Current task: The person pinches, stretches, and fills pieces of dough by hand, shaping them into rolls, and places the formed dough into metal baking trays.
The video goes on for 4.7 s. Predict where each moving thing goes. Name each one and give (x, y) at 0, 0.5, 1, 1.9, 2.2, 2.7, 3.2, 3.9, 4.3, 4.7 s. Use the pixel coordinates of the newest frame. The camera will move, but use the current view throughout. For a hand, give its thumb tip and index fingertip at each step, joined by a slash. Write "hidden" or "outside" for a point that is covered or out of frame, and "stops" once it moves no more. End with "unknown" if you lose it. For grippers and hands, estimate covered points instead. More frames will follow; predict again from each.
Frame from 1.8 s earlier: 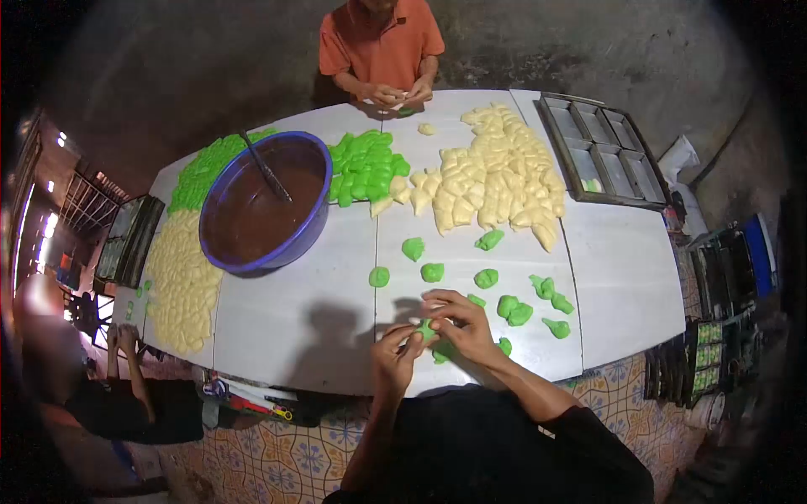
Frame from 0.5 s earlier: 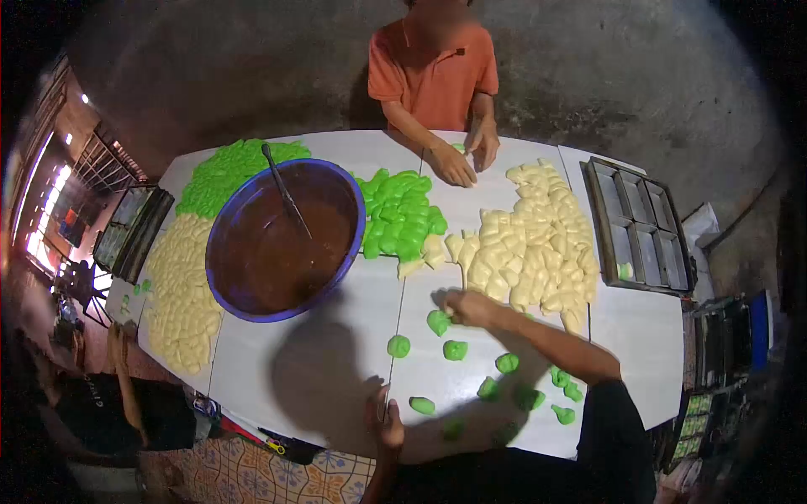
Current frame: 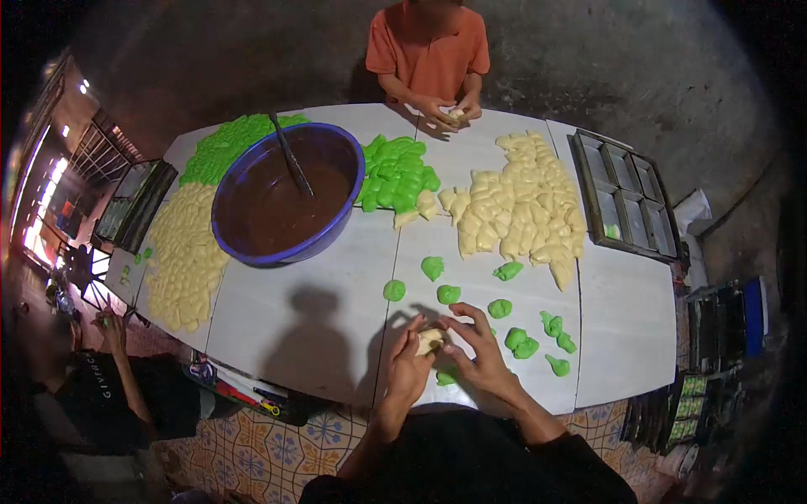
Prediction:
cream dough piece: (430, 340) (422, 348) (314, 208) (425, 335) (432, 361) (418, 335) stops
green dough piece: (448, 294) (448, 294) (448, 294) (448, 294) (448, 294) (448, 294) (432, 300) (423, 298) (328, 223) (401, 290)
left hand: (413, 331)/(428, 318) (410, 348)/(415, 339) (318, 173)/(322, 202) (418, 345)/(417, 327) (428, 354)/(425, 351) (391, 351)/(397, 348) (391, 342)/(391, 333) (343, 288)/(400, 274) (327, 187)/(327, 208) (332, 252)/(384, 261)
right hand: (442, 354)/(434, 333) (416, 349)/(402, 333) (432, 303)/(434, 262) (433, 338)/(430, 325) (434, 356)/(432, 343) (429, 334)/(421, 318) (426, 312)/(424, 296) (413, 326)/(401, 287) (410, 295)/(417, 266) (413, 291)/(402, 283)

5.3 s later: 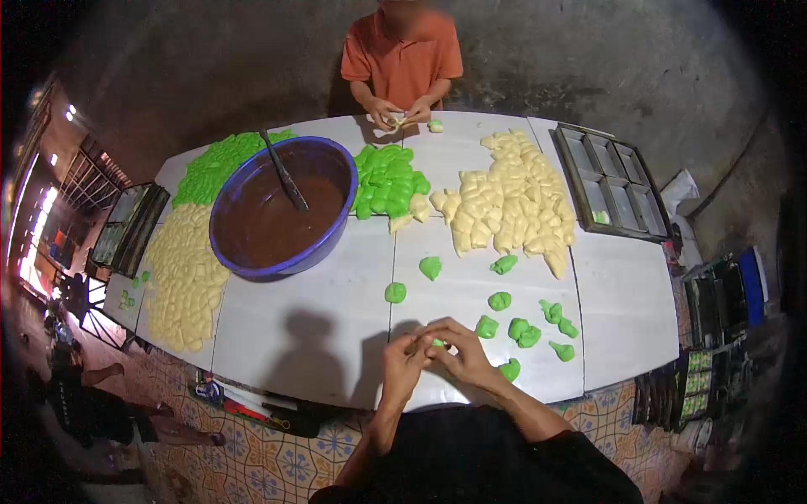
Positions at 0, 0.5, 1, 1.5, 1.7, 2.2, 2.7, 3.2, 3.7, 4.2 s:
green dough piece: (422, 347) (422, 347) (419, 342) (609, 195) (595, 192) (591, 200) stops
cream dough piece: (422, 332) (422, 332) (419, 335) (606, 195) (597, 194) (596, 200) stops
green dough piece: (438, 343) (435, 324) (421, 329) (607, 198) (600, 194) (600, 201) stops
cream dough piece: hidden hidden hidden hidden hidden (565, 253) (561, 255) (511, 349) (438, 289) (322, 227)
left hand: (430, 340)/(431, 339) (403, 352)/(394, 342) (403, 352)/(408, 336) (501, 316)/(500, 312) (505, 308)/(501, 308) (450, 324)/(452, 324) (440, 346)/(441, 344) (495, 347)/(499, 337) (360, 297)/(416, 275) (320, 187)/(331, 221)
right hand: (433, 346)/(429, 332) (433, 336)/(423, 320) (423, 347)/(416, 325) (606, 193)/(606, 190) (596, 186)/(607, 181) (580, 256)/(577, 248) (553, 263)/(559, 261) (512, 350)/(511, 335) (460, 314)/(437, 287) (428, 288)/(431, 258)

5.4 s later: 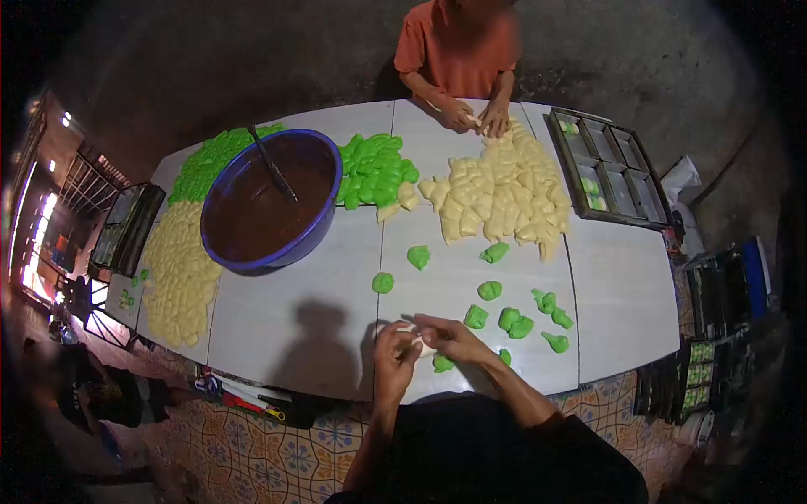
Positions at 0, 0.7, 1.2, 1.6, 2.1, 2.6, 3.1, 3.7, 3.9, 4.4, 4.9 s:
cream dough piece: (421, 343) (422, 318) stops
green dough piece: (489, 290) (470, 300) (431, 317) (310, 192) (378, 253) (431, 315) (435, 346) (425, 307) stops
cream dough piece: hidden hidden hidden hidden hidden (547, 249) (547, 249) (547, 249) (547, 249) (555, 279) (472, 332)
left hand: (419, 346)/(409, 325) (418, 327)/(420, 317) (405, 312)/(420, 305) (301, 173)/(309, 188) (334, 215)/(364, 225) (425, 327)/(423, 307) (434, 346)/(423, 327) (408, 316)/(403, 308) (395, 325)/(385, 319) (440, 326)/(434, 315) (474, 339)/(465, 306)
right hand: (423, 345)/(414, 318) (465, 304)/(464, 292) (409, 315)/(406, 284) (418, 279)/(419, 245) (412, 266)/(403, 260) (440, 319)/(433, 302) (436, 340)/(428, 324) (435, 311)/(432, 291) (508, 274)/(506, 261) (549, 283)/(553, 279) (485, 361)/(504, 296)

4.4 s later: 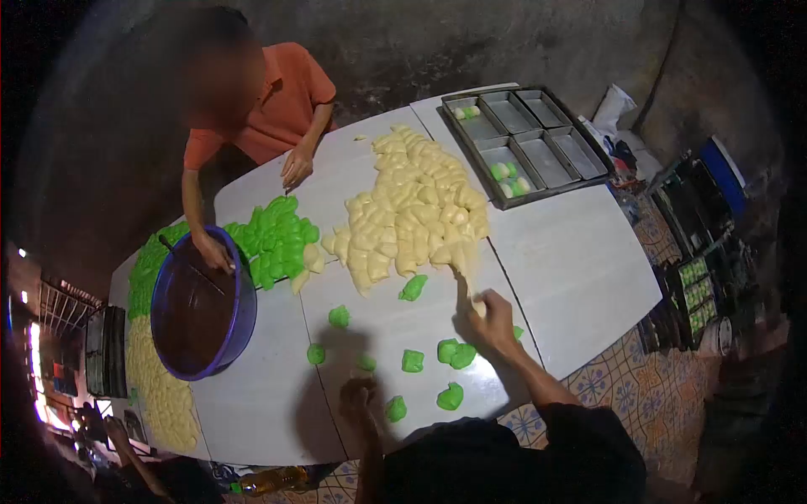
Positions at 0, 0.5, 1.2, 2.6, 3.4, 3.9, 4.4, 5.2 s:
cream dough piece: (362, 374) (362, 374) (362, 374) (362, 374) (362, 374) (360, 373) (413, 308) (488, 157)
green dough piece: (366, 363) (366, 363) (366, 363) (366, 363) (366, 363) (362, 363) (416, 301) (495, 155)
cream dough piece: (477, 304) (380, 405) (341, 405) (321, 369) (375, 420) (365, 354) (426, 309) (503, 153)
left hand: (367, 390)/(360, 380) (387, 408)/(375, 375) (347, 413)/(334, 403) (281, 373)/(304, 360) (357, 424)/(337, 404) (338, 385)/(337, 377) (395, 350)/(392, 322) (398, 312)/(398, 314)
right hand: (470, 311)/(476, 303) (398, 432)/(387, 377) (333, 397)/(329, 393) (324, 375)/(322, 363) (368, 423)/(352, 407) (363, 362)/(358, 354) (422, 289)/(409, 283) (506, 179)/(501, 175)

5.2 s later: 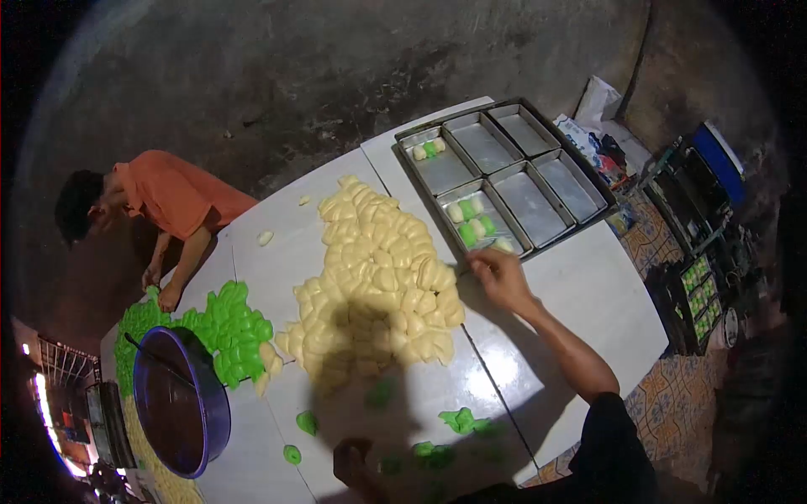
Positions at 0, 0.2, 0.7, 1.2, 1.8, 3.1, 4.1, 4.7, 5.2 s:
cream dough piece: (445, 276) (434, 281) (472, 250) outside (288, 493) (323, 498) (345, 483) stops
green dough piece: (390, 464) (390, 464) (390, 464) (390, 464) (390, 464) (390, 464) (383, 469) (327, 503) (193, 414)
left hand: (356, 446)/(359, 440) (350, 455)/(357, 449) (333, 488)/(342, 483) outside outside outside outside outside (170, 405)/(187, 401)
right hand: (479, 266)/(472, 258) (439, 289)/(434, 274) (464, 268)/(469, 244) outside outside/(267, 484) outside (375, 490)/(367, 481) outside (279, 503)/(277, 452)

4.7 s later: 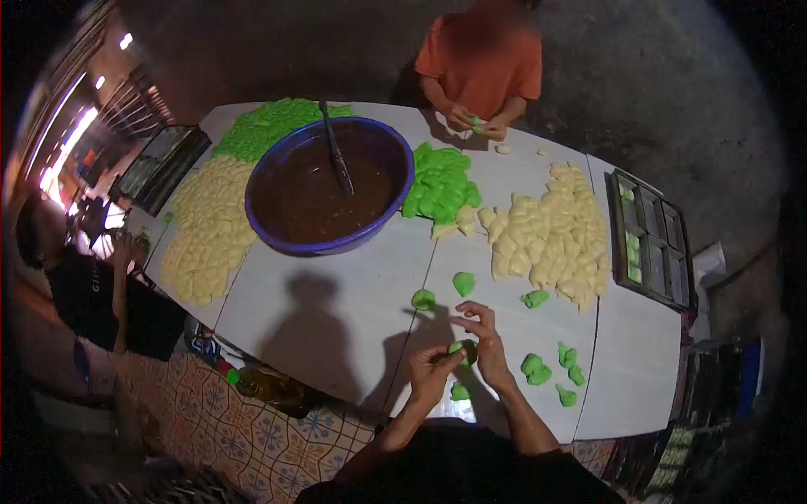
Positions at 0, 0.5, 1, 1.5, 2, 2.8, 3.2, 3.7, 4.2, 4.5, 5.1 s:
green dough piece: (463, 352) (362, 195) (417, 246) (468, 340) (459, 375) (466, 344) (466, 344) (466, 344) hidden hidden hidden
cream dough piece: hidden hidden hidden hidden hidden (574, 284) (575, 285) (535, 363) (474, 350) (372, 194) (454, 294)
left hand: (454, 352)/(454, 346) (372, 170)/(372, 186) (390, 208)/(416, 232) (462, 345)/(462, 331) (458, 365)/(454, 363) (443, 352)/(428, 339) (466, 323)/(462, 312) (504, 368)/(506, 355) (420, 339)/(464, 338) (364, 180)/(370, 193) (410, 259)/(445, 276)
right hand: (471, 335)/(453, 323) (473, 310)/(473, 275) (459, 299)/(453, 287) (476, 349)/(475, 338) (464, 363)/(464, 344) (522, 326)/(524, 310) (564, 292)/(571, 290) (525, 378)/(532, 363) (464, 356)/(455, 323) (477, 325)/(468, 287) (465, 307)/(454, 304)

